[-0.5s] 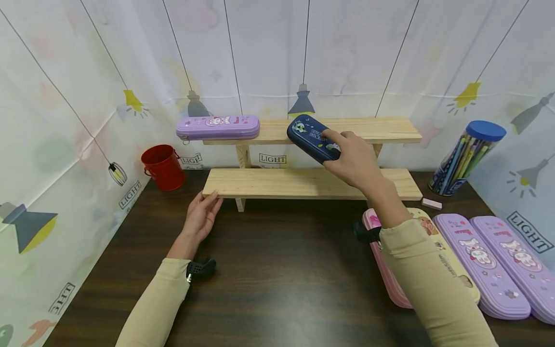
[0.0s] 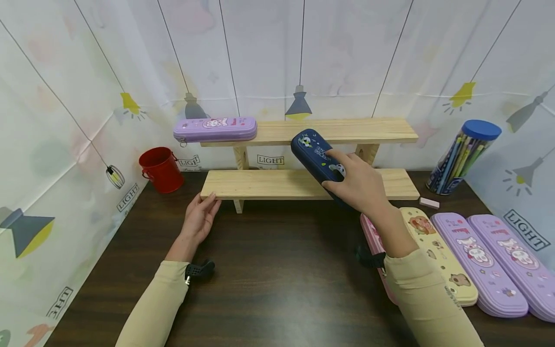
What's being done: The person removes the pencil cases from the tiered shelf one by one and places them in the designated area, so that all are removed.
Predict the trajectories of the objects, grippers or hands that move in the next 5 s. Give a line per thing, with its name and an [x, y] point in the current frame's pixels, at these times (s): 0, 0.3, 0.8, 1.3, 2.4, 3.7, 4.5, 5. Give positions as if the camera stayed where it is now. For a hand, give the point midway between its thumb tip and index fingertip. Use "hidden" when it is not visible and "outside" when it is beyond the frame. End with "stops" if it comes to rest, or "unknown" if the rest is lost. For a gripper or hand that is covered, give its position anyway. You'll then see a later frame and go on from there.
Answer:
dark blue pencil case: [327, 171] [327, 182] [325, 199] [310, 215] [325, 248] [357, 255] [354, 261] [354, 261]
right hand: [333, 167] [334, 180] [330, 197] [315, 218] [326, 242] [352, 233] [307, 205] [275, 177]

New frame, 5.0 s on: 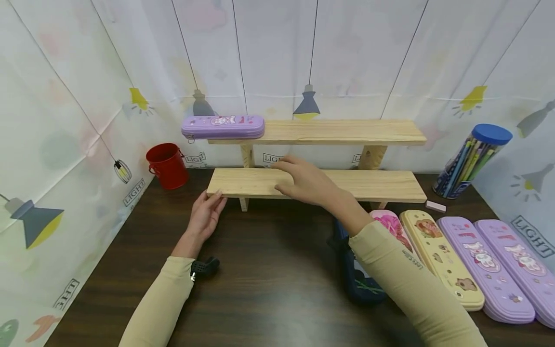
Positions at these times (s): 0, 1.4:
purple cartoon pencil case: [223, 126] [234, 127]
right hand: [282, 176] [254, 137]

